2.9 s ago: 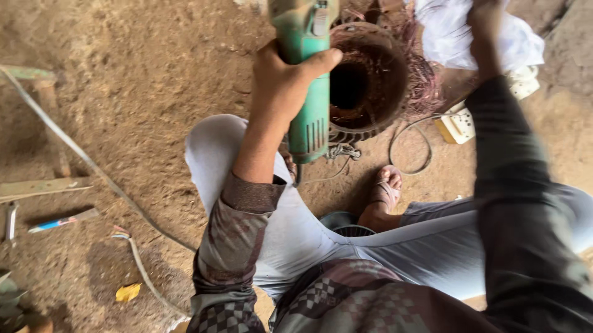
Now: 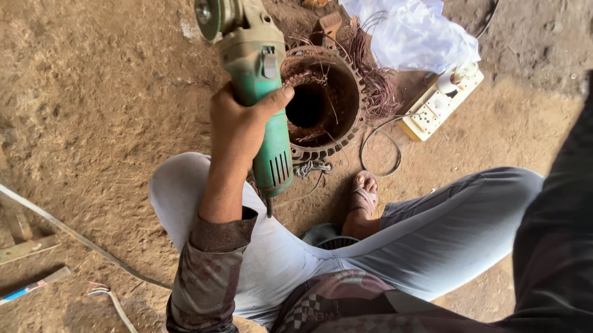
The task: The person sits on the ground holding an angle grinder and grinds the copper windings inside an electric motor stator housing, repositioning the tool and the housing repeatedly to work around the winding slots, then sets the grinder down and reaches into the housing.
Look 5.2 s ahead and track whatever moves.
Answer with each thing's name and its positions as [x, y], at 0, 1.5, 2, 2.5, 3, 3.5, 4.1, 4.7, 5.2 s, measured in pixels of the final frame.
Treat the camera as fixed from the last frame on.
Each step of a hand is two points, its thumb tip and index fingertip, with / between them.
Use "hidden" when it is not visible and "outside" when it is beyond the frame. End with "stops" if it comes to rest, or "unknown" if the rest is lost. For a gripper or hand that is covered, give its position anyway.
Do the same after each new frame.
left hand: [288, 91]/[273, 90] [294, 91]/[266, 77] [294, 88]/[277, 83] [293, 87]/[268, 74] [290, 88]/[268, 76] [291, 89]/[278, 86] [291, 83]/[276, 80] [292, 87]/[279, 84] [297, 87]/[285, 85]
right hand: outside [327, 105]/[338, 102] [325, 122]/[316, 120] [345, 97]/[333, 100] [322, 71]/[325, 72] [319, 75]/[327, 76] [314, 92]/[314, 82] [310, 107]/[301, 85] [422, 49]/[391, 82]

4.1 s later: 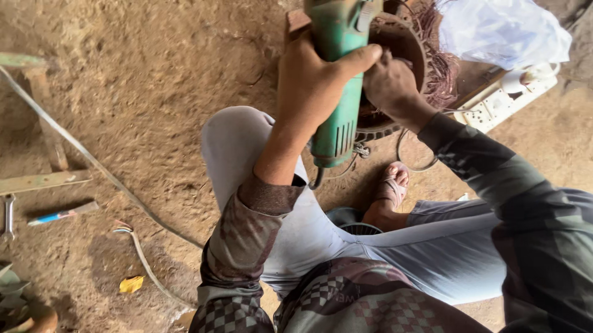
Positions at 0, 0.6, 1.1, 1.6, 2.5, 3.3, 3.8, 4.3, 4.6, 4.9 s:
green angle grinder: [340, 56] [340, 55] [344, 60] [341, 61] [357, 65] [345, 56] [387, 82] [425, 114] [433, 112] [433, 110]
left hand: [372, 51]/[351, 46] [372, 57]/[354, 51] [379, 58]/[360, 53] [375, 58]/[357, 57] [389, 64]/[370, 60] [379, 57]/[358, 50] [413, 106]/[400, 77] [440, 137]/[421, 110] [447, 134]/[429, 110] [451, 132]/[432, 107]
right hand: [370, 68]/[372, 56] [364, 83]/[360, 58] [510, 37]/[461, 70] [459, 76]/[428, 72] [381, 84]/[383, 46] [410, 57]/[439, 21] [489, 121]/[495, 121] [514, 92]/[510, 103] [511, 94]/[509, 106] [548, 93]/[554, 110]

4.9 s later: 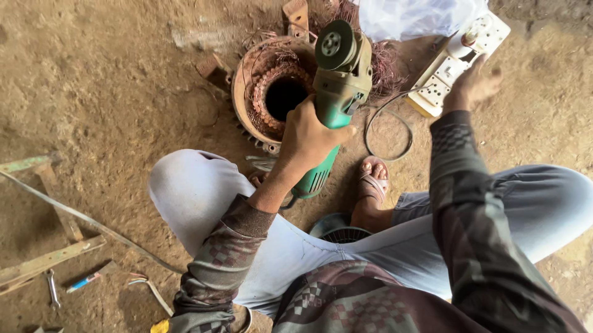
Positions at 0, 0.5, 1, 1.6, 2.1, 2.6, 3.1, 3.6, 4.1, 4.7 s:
green angle grinder: [332, 111] [333, 113] [336, 116] [333, 117] [329, 116] [334, 117] [333, 117] [332, 117] [336, 118] [296, 125]
left hand: [353, 126]/[333, 108] [348, 111]/[343, 98] [346, 121]/[348, 109] [345, 125]/[343, 103] [342, 111]/[341, 110] [352, 118]/[341, 107] [349, 111]/[345, 111] [347, 110]/[345, 115] [351, 113]/[350, 113] [291, 120]/[304, 117]
right hand: [487, 49]/[504, 62] [319, 184]/[310, 152] [307, 187]/[305, 157] [303, 199]/[301, 173] [300, 196]/[302, 159] [311, 195]/[303, 169] [304, 200]/[302, 171] [304, 199]/[304, 165] [307, 194]/[307, 170] [279, 201]/[291, 165]

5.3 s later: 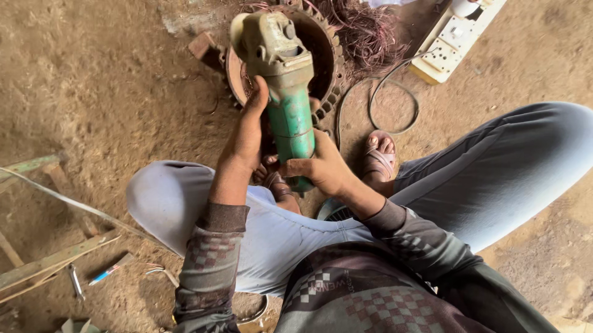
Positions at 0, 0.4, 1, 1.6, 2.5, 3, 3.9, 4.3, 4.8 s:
green angle grinder: [287, 97] [321, 94] [326, 83] [325, 69] [320, 68] [318, 63] [310, 60] [302, 60] [305, 64]
left hand: [254, 79]/[300, 85] [299, 89]/[286, 114] [345, 89]/[329, 115] [348, 79]/[342, 107] [348, 81]/[336, 81] [332, 72]/[333, 90] [320, 68]/[327, 86] [314, 66]/[322, 82] [313, 71]/[321, 85]
right hand: [283, 168]/[276, 140] [325, 147]/[329, 132] [332, 126]/[333, 117] [336, 101]/[339, 103] [324, 101]/[326, 97] [327, 96]/[331, 94] [322, 94]/[322, 89] [315, 91]/[312, 88] [315, 93]/[315, 93]

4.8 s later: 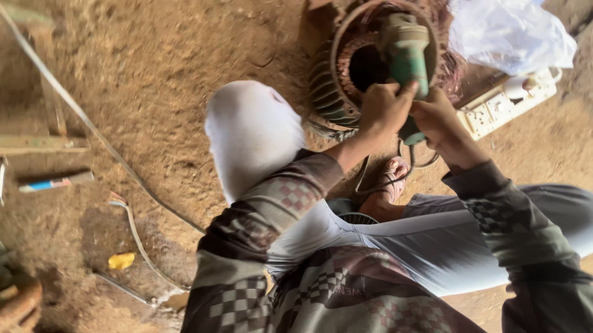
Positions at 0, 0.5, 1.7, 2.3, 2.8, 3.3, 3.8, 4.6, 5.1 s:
green angle grinder: [408, 70] [392, 74] [397, 63] [403, 72] [391, 65] [400, 61] [399, 82] [392, 81] [391, 77]
left hand: [415, 81]/[406, 96] [401, 90]/[388, 100] [396, 82]/[389, 83] [403, 93]/[384, 93] [391, 82]/[379, 93] [402, 76]/[394, 79] [420, 95]/[398, 105] [409, 95]/[394, 108] [412, 93]/[398, 107]
right hand: [403, 102]/[398, 101] [380, 105]/[399, 108] [386, 85]/[394, 99] [392, 93]/[401, 108] [375, 104]/[399, 102] [384, 86]/[397, 99] [391, 125]/[404, 114] [401, 124]/[403, 99] [402, 123]/[403, 97]

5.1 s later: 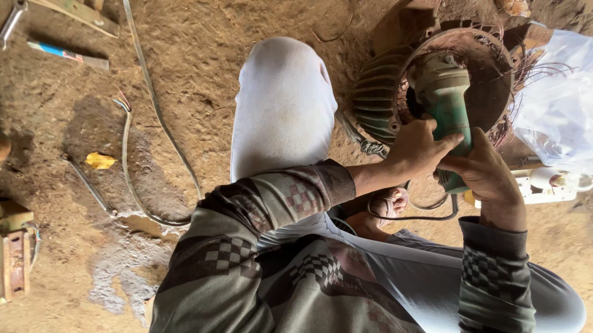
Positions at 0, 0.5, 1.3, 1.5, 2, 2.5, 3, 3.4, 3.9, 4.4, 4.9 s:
green angle grinder: [448, 113] [445, 111] [446, 109] [446, 110] [462, 119] [486, 131] [470, 150] [473, 154] [483, 141] [461, 118] [456, 112]
left hand: [461, 138]/[437, 144] [458, 134]/[436, 142] [464, 131]/[440, 136] [463, 132]/[440, 133] [474, 147]/[456, 131] [482, 148]/[460, 120] [484, 156]/[466, 148] [486, 159]/[468, 152] [479, 120]/[488, 139] [429, 99]/[459, 106] [422, 96]/[452, 102]
right hand: [435, 161]/[447, 137] [430, 156]/[446, 136] [436, 155]/[436, 138] [435, 153]/[438, 134] [440, 159]/[441, 141] [474, 178]/[457, 162] [423, 206]/[415, 177] [417, 200]/[428, 165] [438, 188]/[435, 186] [455, 164]/[460, 151] [448, 158]/[460, 148]

